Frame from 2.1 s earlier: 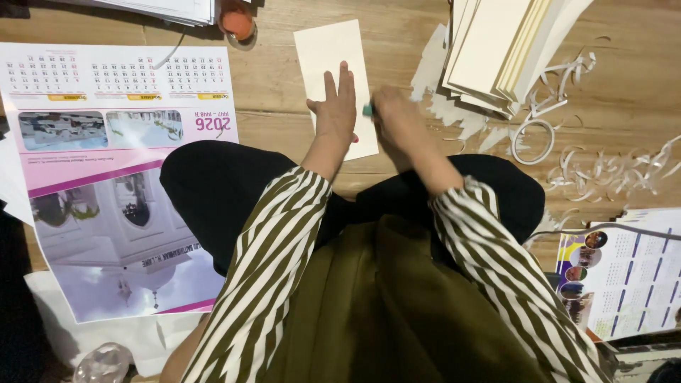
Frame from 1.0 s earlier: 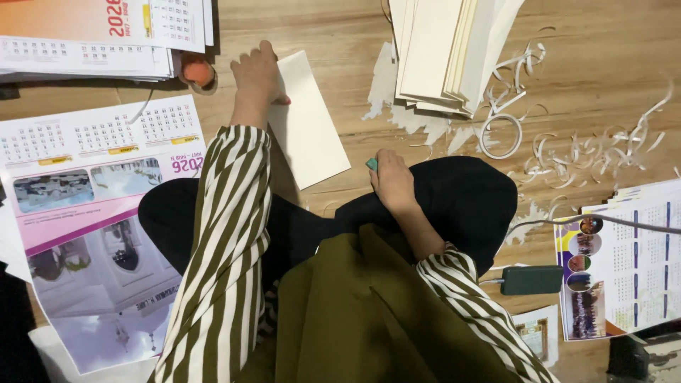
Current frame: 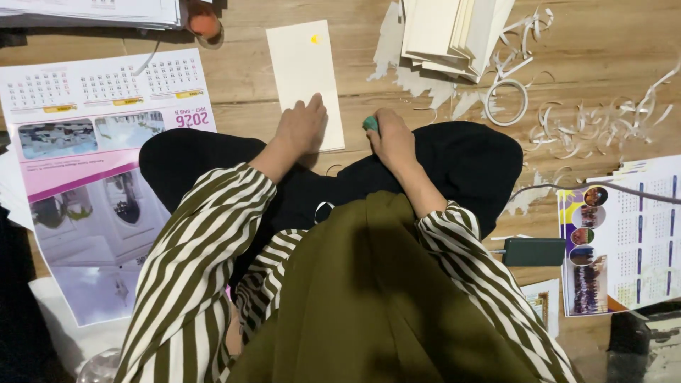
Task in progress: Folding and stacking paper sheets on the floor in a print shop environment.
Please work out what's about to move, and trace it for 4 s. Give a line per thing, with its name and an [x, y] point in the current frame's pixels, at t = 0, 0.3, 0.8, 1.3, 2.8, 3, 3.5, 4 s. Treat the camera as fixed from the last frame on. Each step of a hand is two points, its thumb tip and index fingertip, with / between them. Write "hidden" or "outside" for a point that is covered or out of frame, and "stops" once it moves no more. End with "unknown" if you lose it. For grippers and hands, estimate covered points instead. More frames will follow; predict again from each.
small green creasing tool: [370, 124] [333, 132] [318, 22] [335, 67] [410, 125] stops
stack of cream envelopes: [305, 87] [303, 85] [304, 82] [303, 83] [328, 82] [322, 81] [322, 88] [340, 118]
left hand: [316, 133]/[319, 113] [316, 135]/[313, 69] [316, 131]/[312, 69] [307, 134]/[313, 68] [329, 87]/[331, 89] [336, 76]/[334, 82] [295, 96]/[246, 46] [322, 110]/[320, 99]
right hand: [369, 133]/[376, 121] [341, 137]/[343, 131] [332, 29]/[332, 21] [346, 82]/[347, 69] [353, 132]/[354, 107] [356, 108]/[358, 64] [353, 105]/[351, 102] [354, 110]/[357, 95]

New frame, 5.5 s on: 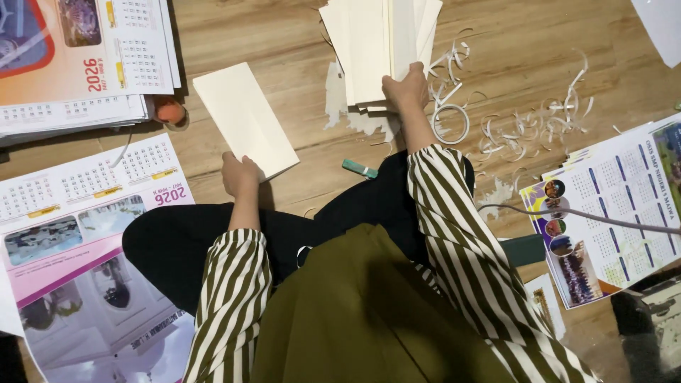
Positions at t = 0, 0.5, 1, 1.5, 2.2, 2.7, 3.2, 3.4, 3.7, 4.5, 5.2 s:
stack of cream envelopes: [246, 121] [244, 121] [244, 121] hidden hidden hidden hidden hidden hidden [248, 124] [289, 112]
bundle of cream envelopes: [381, 45] [320, 110] [315, 126] [346, 117] [314, 119] [330, 116] [314, 116] [318, 116] [331, 115] [263, 121] hidden
left hand: [243, 159]/[236, 159] [306, 146]/[289, 134] [304, 161]/[288, 145] [243, 153]/[232, 150] [302, 163]/[278, 138] [260, 143]/[260, 146] [305, 158]/[279, 134] [302, 153]/[288, 133] [261, 137]/[255, 140] [248, 143]/[230, 142] [276, 142]/[214, 116]
right hand: [388, 79]/[410, 69] [336, 153]/[354, 140] [310, 166]/[335, 151] [355, 153]/[360, 152] [324, 162]/[329, 152] [343, 153]/[344, 145] [333, 152]/[333, 143] [334, 154]/[331, 146] [348, 152]/[345, 142] [281, 151]/[290, 132] [306, 146]/[310, 123]

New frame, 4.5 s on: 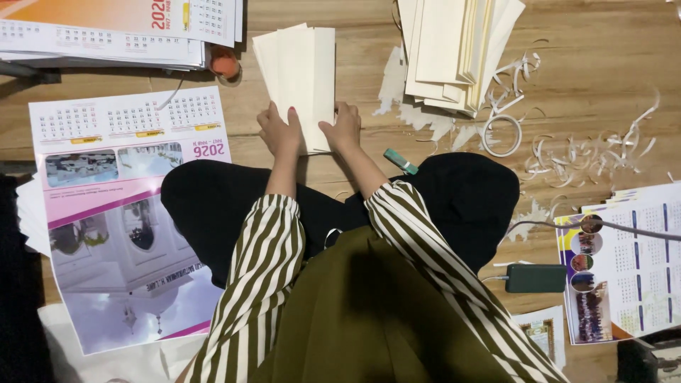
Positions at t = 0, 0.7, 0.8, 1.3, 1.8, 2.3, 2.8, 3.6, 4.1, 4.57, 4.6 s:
stack of cream envelopes: [297, 90] [350, 89] [355, 130] [350, 113] [348, 115] [350, 116] [355, 116] [318, 34] [311, 35] [307, 44] [307, 44]
left hand: [290, 109]/[272, 104] [327, 114]/[273, 74] [340, 126]/[298, 88] [345, 125]/[313, 100] [278, 125]/[245, 84] [318, 116]/[321, 108] [316, 115]/[320, 108] [307, 69]/[263, 34] [305, 79]/[281, 62] [278, 79]/[244, 57] [276, 80]/[239, 54]
right hand: [322, 125]/[334, 107] [351, 125]/[359, 102] [347, 122]/[364, 100] [360, 142]/[358, 117] [380, 108]/[372, 107] [379, 108]/[377, 108] [403, 122]/[392, 104] [348, 100]/[346, 88] [344, 131]/[350, 120] [387, 170]/[393, 154] [387, 169]/[393, 154]

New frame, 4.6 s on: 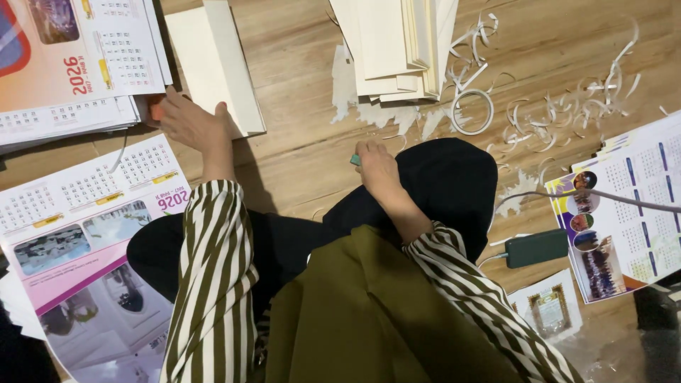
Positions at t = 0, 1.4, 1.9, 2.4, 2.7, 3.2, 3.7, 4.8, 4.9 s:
small green creasing tool: [355, 160] [338, 170] [337, 177] [321, 177] [310, 163] [295, 127] [290, 96] [318, 195] [317, 186]
left hand: [221, 106]/[173, 90] [300, 175]/[297, 177] [320, 163]/[327, 127] [309, 185]/[304, 114] [313, 183]/[304, 117] [318, 182]/[304, 117] [317, 179]/[303, 118] [297, 154]/[298, 114] [309, 168]/[298, 114]
right hand: [358, 171]/[360, 154] [333, 169]/[334, 155] [331, 177]/[329, 166] [329, 175]/[331, 171] [326, 164]/[323, 157] [315, 129]/[318, 126] [311, 99]/[311, 92] [336, 197]/[336, 191] [340, 190]/[337, 183]

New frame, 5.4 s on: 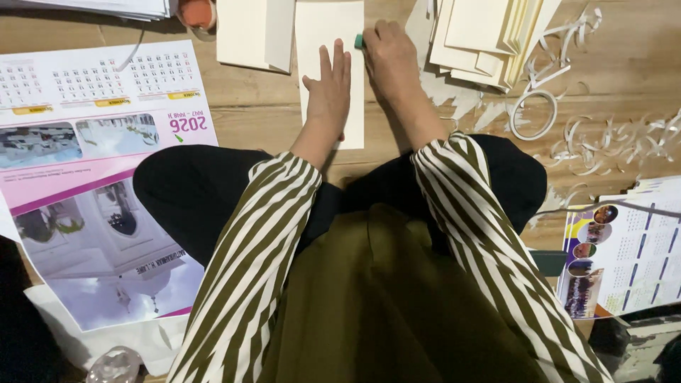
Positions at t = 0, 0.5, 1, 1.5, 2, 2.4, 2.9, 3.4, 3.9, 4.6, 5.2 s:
small green creasing tool: [360, 41] [401, 76] [467, 159] stops
cream paper envelope: [331, 74] [331, 77] [353, 110] [382, 178] [486, 265] [450, 202] [461, 73] [465, 51] [467, 54] [396, 67] [287, 136]
cream paper envelope: hidden hidden hidden hidden hidden hidden hidden hidden hidden [328, 66] [343, 75]
left hand: [340, 130]/[345, 51] [343, 135]/[347, 49] [352, 137]/[349, 86] [392, 106]/[339, 46] [409, 143]/[378, 116] [379, 88]/[361, 98] outside [293, 17]/[297, 12] [295, 27]/[302, 20] [356, 129]/[353, 110] [325, 76]/[319, 42]
right hand: [367, 43]/[368, 37] [405, 75]/[409, 63] [361, 126]/[383, 112] [397, 122]/[401, 124] [446, 129]/[451, 128] [439, 117]/[444, 117] [454, 107]/[456, 98] [450, 104]/[453, 96] [448, 105]/[451, 96] [402, 104]/[407, 100] [379, 91]/[391, 89]

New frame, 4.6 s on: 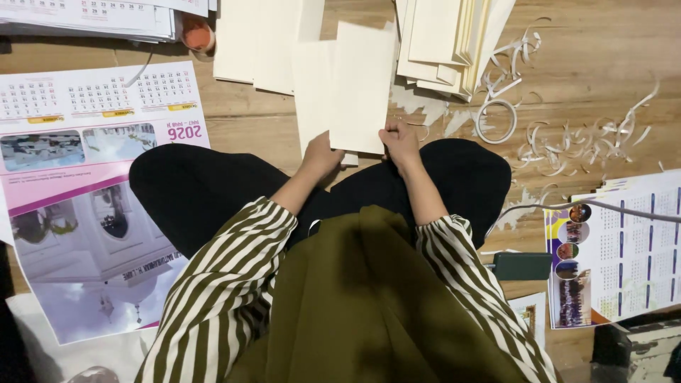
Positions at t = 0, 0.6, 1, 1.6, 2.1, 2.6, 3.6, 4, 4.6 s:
cream paper envelope: [361, 88] [270, 139] [270, 139] [270, 139] [270, 139] [270, 139] [270, 139] [270, 139] [293, 29]
cream paper envelope: [316, 102] [322, 101] [324, 92] [370, 108] [371, 115] [363, 127] [428, 83] [294, 126] [310, 33]
left hand: [343, 153]/[339, 139] [308, 102]/[301, 75] [313, 148]/[305, 125] [368, 94]/[353, 101] [371, 106]/[357, 111] [349, 116]/[340, 125] [204, 118]/[198, 112] [224, 115]/[221, 111] [212, 52]/[213, 51]
right hand: [381, 130]/[386, 128] [357, 117]/[369, 116] [341, 120]/[353, 111] [378, 102]/[379, 100] [377, 111]/[383, 110] [426, 113]/[429, 111] [471, 96]/[468, 96] [313, 124]/[317, 110] [331, 58]/[340, 50]

